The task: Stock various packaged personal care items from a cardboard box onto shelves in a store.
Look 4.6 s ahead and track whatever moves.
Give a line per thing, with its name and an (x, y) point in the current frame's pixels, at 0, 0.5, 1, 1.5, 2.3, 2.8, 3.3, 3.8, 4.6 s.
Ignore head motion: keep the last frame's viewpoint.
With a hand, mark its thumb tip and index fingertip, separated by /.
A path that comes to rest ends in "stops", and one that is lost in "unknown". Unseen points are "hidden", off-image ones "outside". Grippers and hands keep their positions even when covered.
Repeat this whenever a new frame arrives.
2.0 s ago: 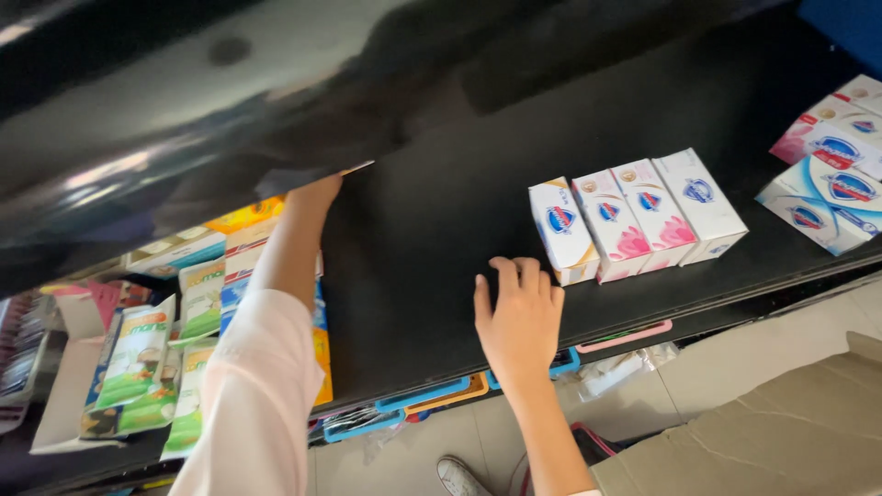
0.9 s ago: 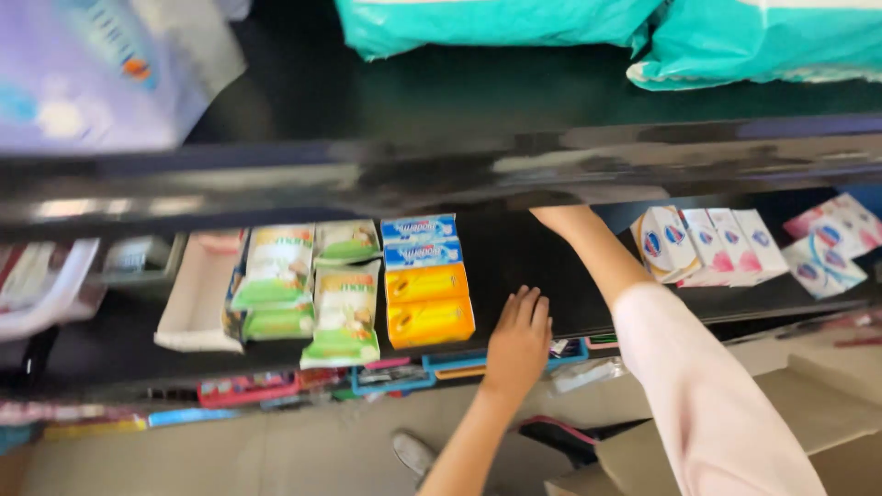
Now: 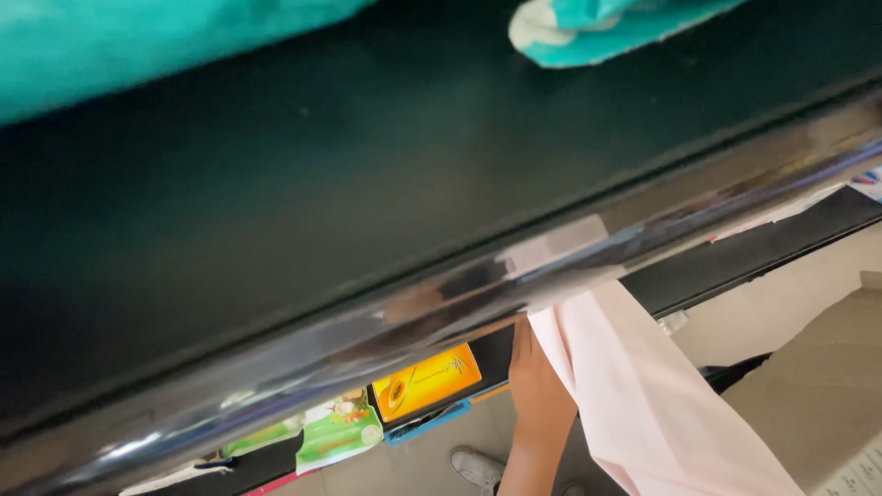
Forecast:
white and gold Safeguard soap box: (710, 196) (710, 196) (710, 196) (687, 208) (573, 238) hidden hidden hidden hidden
pink Safeguard soap box: (766, 186) (766, 186) (766, 186) (766, 186) (766, 186) (713, 205) (649, 230) (527, 239) hidden
left hand: (584, 337)/(552, 295) (575, 331)/(550, 295) (558, 336)/(551, 300) (555, 277)/(546, 259) (560, 253)/(532, 237) (495, 242)/(486, 219) (492, 239)/(482, 222) (516, 240)/(509, 225) (520, 252)/(458, 228)
right hand: (513, 217)/(521, 207) (465, 201)/(471, 189) (513, 211)/(519, 195) (679, 221)/(704, 183) (612, 223)/(618, 214) (714, 220)/(727, 178) (666, 243)/(660, 211) (536, 240)/(531, 221) (476, 196)/(472, 183)

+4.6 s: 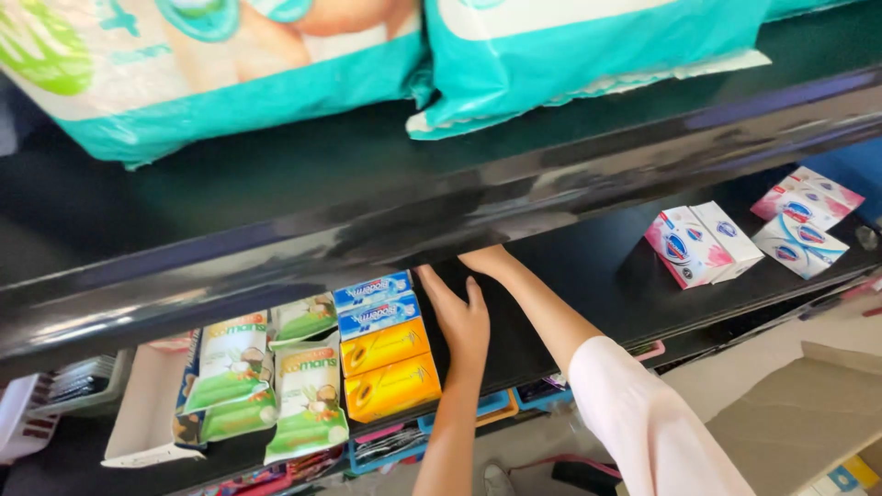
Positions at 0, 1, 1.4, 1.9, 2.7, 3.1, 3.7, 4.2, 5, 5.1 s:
pink and white pair of Safeguard soap boxes: (703, 244) (700, 244) (634, 256) (503, 277) (454, 271) (448, 268) (429, 267) (415, 261) (385, 226) (385, 226)
left hand: (472, 278)/(419, 255) (461, 279)/(443, 252) (482, 280)/(467, 247) (492, 307)/(478, 268) (432, 283)/(409, 266) (439, 290)/(405, 259) (433, 287)/(427, 264) (444, 289)/(439, 258) (638, 462)/(648, 427) outside/(682, 466)
right hand: (443, 234)/(442, 224) (598, 255)/(628, 225) (625, 286)/(663, 237) (531, 286)/(514, 262) (469, 277)/(472, 223) (452, 277)/(461, 225) (429, 263)/(439, 241) (485, 269)/(498, 229) outside outside

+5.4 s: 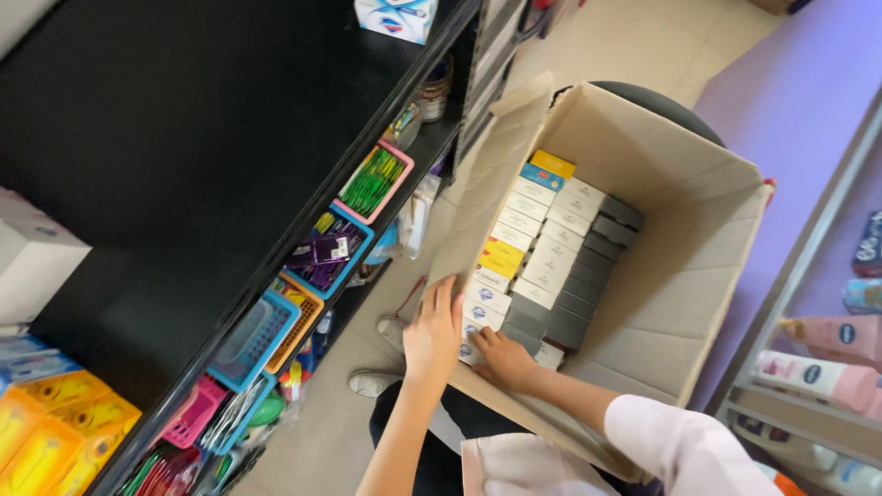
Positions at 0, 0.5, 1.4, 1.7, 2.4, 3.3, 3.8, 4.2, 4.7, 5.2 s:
pair of white Safeguard soap boxes: (471, 342) (470, 342) (471, 345) (470, 344) (511, 321) (50, 353) (80, 319) (59, 309) (2, 334) (27, 324)
left hand: (460, 298)/(450, 278) (456, 296)/(447, 279) (455, 297)/(445, 283) (453, 297)/(444, 283) (410, 317)/(404, 300) (27, 396)/outside (49, 339)/(45, 299) (81, 333)/(27, 302) (104, 343)/(25, 311) (446, 324)/(423, 290)
right hand: (478, 374)/(473, 340) (473, 366)/(492, 331) (475, 320)/(464, 327) (466, 328)/(476, 337) (528, 297)/(522, 304) (122, 282)/(157, 251) (157, 317)/(119, 251) (131, 315)/(114, 249) (149, 317)/(136, 253) (524, 250)/(522, 245)

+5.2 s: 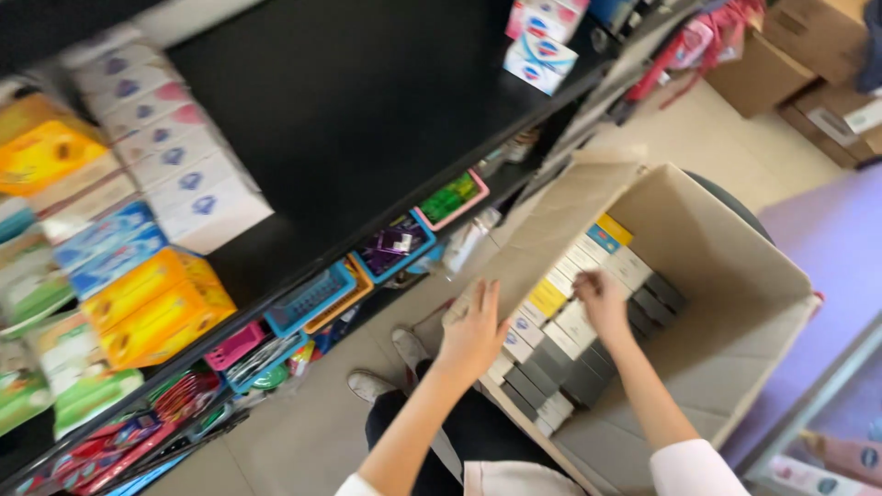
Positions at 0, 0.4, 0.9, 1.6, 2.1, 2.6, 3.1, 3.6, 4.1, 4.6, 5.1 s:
pair of white Safeguard soap boxes: (521, 333) (514, 323) (533, 323) (318, 279) (245, 258) (215, 257) stops
yellow and white Dr. Kaufmann soap boxes: (543, 300) (543, 300) (543, 300) (543, 300) (543, 300) (543, 300) (538, 294) (533, 288) (532, 286) (530, 288) (524, 292)
left hand: (506, 319)/(494, 284) (510, 309)/(501, 286) (511, 309)/(504, 288) (309, 346)/(287, 334) (310, 318)/(263, 292) (302, 297)/(250, 272) (421, 291)/(409, 261) (511, 301)/(504, 284) stops
right hand: (574, 283)/(573, 279) (506, 354)/(538, 318) (530, 348)/(561, 325) (364, 307)/(343, 226) (284, 266)/(278, 202) (318, 271)/(310, 230) (504, 229)/(496, 213) (517, 319)/(542, 288) (517, 312)/(552, 281) (515, 317)/(551, 280) (516, 319)/(542, 277)

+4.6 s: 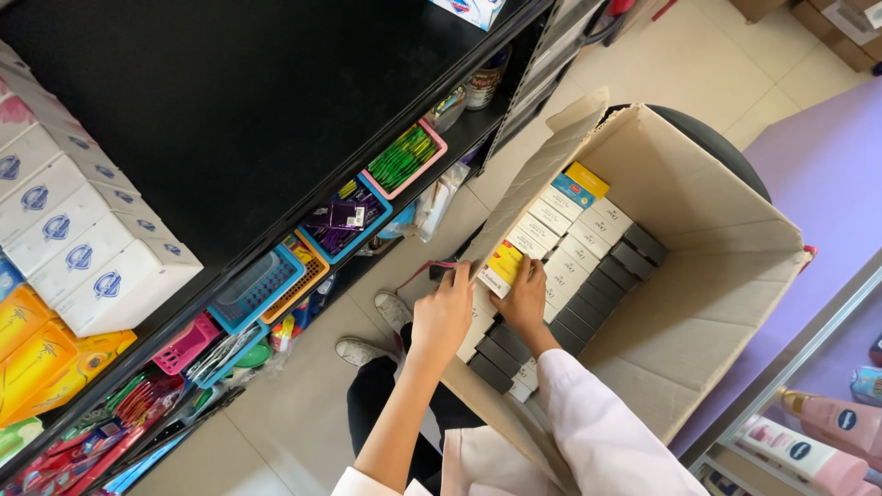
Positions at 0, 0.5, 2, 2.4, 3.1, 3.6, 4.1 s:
yellow and white Dr. Kaufmann soap boxes: (502, 267) (496, 272) outside outside outside outside outside
left hand: (474, 288)/(465, 266) (471, 290)/(464, 269) outside outside outside outside (105, 233)/(82, 207)
right hand: (491, 295)/(528, 254) (492, 297)/(519, 251) (62, 399)/outside outside outside outside (243, 139)/(222, 93)

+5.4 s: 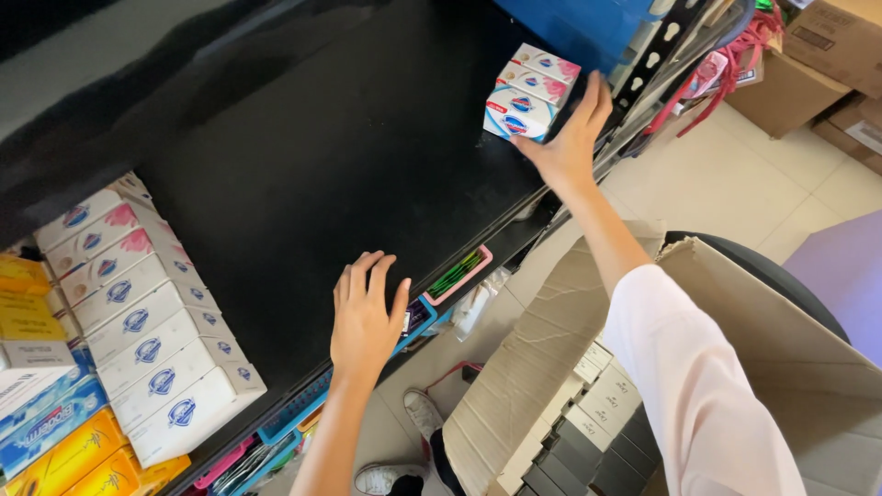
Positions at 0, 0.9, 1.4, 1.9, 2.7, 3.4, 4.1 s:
bunch of pink and blue Safeguard soap boxes: (529, 94) (408, 241) (403, 229) (399, 229) (397, 233) (402, 241) (308, 241)
left hand: (405, 283)/(389, 257) (378, 284)/(313, 236) (379, 268)/(317, 244) (368, 262)/(307, 245) (400, 296)/(307, 231) (395, 302)/(304, 226) (227, 378)/(111, 344)
right hand: (518, 139)/(596, 72) (442, 286)/(408, 204) (459, 237)/(449, 203) (468, 229)/(455, 198) (417, 266)/(384, 182) (413, 298)/(373, 201) (278, 324)/(242, 201)

